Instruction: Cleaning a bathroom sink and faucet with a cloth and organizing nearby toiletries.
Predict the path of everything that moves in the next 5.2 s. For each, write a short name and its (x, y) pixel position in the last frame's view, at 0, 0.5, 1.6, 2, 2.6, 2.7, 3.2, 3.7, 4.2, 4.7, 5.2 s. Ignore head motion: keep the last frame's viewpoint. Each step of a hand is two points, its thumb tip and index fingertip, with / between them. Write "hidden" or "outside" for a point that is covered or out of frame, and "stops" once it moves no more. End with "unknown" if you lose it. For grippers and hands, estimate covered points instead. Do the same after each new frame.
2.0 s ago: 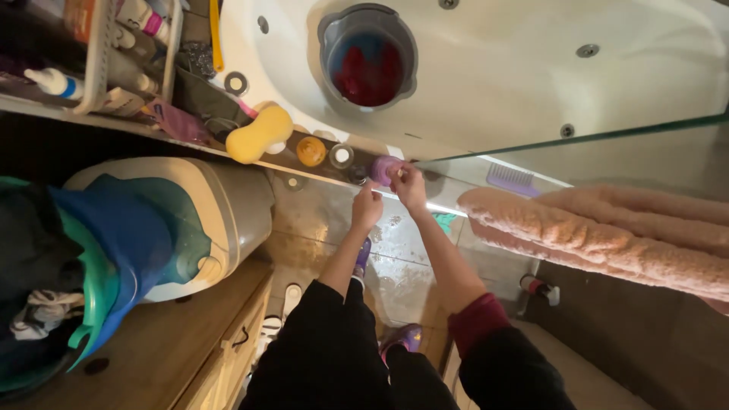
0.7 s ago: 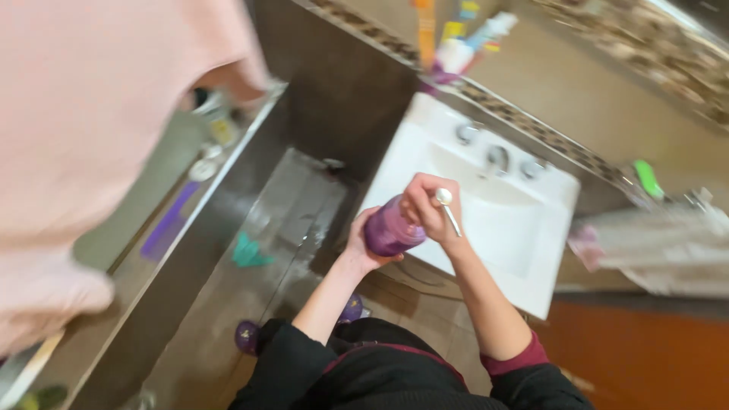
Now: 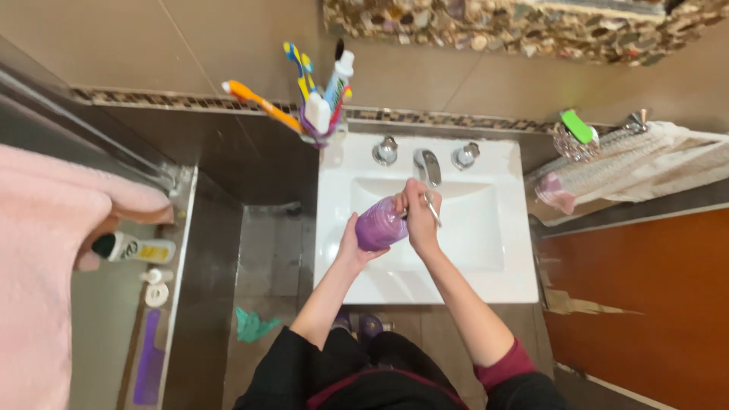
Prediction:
purple soap dispenser: (382, 225) (362, 150) stops
left hand: (355, 215)/(373, 220) (375, 178)/(347, 148) (358, 167)/(340, 145) (357, 209)/(342, 188) (363, 210)/(351, 194) (364, 210)/(352, 193) (367, 208)/(359, 205) (386, 196)/(376, 194) (407, 176)/(398, 172) (414, 189)/(405, 187) (461, 194)/(453, 188)
right hand: (408, 182)/(402, 205) (372, 105)/(368, 126) (358, 161)/(375, 113) (405, 156)/(400, 133) (387, 150)/(391, 140) (386, 159)/(380, 149) (384, 156)/(385, 142) (381, 157)/(381, 147) (462, 160)/(459, 137) (459, 160)/(466, 152) (513, 178)/(520, 166)

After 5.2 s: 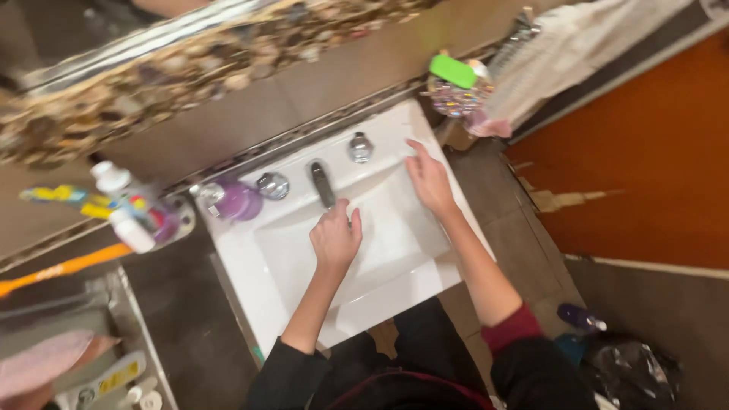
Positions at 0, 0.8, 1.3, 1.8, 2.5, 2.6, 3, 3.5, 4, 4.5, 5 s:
white hand towel: (575, 57) (539, 77) (556, 85) (548, 81) (568, 44) (580, 40) stops
green soap bar: (453, 71) (453, 71) (453, 71) (453, 71) (453, 71) (453, 71) (453, 71) (458, 61) (458, 79) (473, 86) (471, 81)
left hand: (355, 209)/(345, 206) (524, 93)/(514, 85) (574, 90)/(545, 96) (521, 81)/(504, 85) (569, 82)/(541, 91) (590, 102)/(573, 109) (485, 109)/(451, 93) (462, 110)/(443, 93) (465, 110)/(439, 88) (468, 115)/(445, 57) (471, 110)/(433, 68)
right hand: (407, 160)/(409, 141) (546, 104)/(537, 102) (568, 82)/(529, 89) (562, 128)/(533, 133) (547, 88)/(526, 97) (549, 67)/(536, 77) (507, 66)/(503, 43) (463, 75)/(462, 44) (480, 73)/(456, 58) (481, 96)/(460, 54) (476, 109)/(478, 62)

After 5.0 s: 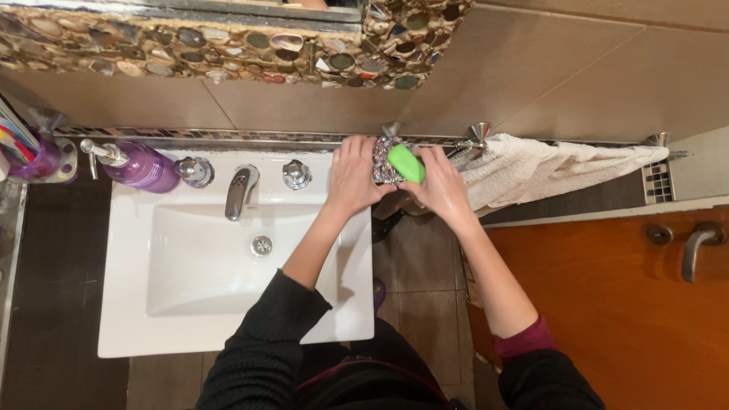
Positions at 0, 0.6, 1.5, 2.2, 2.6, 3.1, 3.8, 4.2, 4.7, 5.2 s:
green soap bar: (406, 164) (393, 156) (389, 161) stops
left hand: (395, 189)/(374, 137) (390, 188)/(368, 135) (266, 302)/(240, 278) outside outside outside outside outside outside outside
right hand: (399, 191)/(416, 151) (397, 174)/(393, 143) (328, 289)/(326, 265) outside outside outside outside outside outside outside

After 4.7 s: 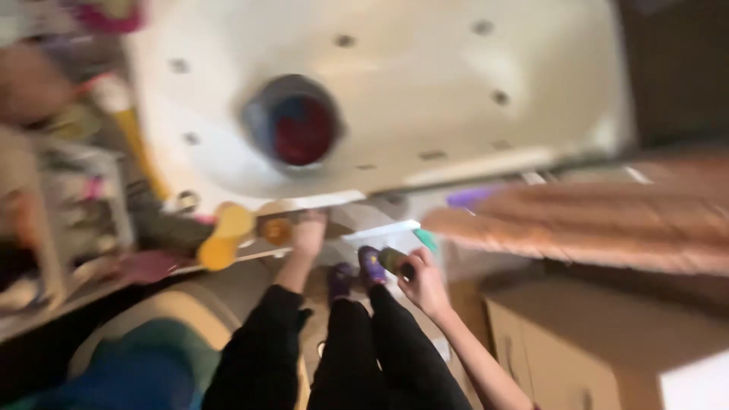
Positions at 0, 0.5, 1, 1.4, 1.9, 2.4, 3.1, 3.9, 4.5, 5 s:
dark green bottle with black cap: (395, 263) (435, 320) outside outside outside outside outside outside outside outside
clear bottle with white cap: (350, 268) (429, 316) (531, 379) outside outside outside outside outside outside outside
left hand: (294, 237)/(299, 219) (334, 283)/(337, 270) (541, 408)/(559, 390) outside outside outside outside outside outside outside
right hand: (399, 280)/(399, 270) (447, 331)/(448, 321) outside outside outside outside outside outside outside outside

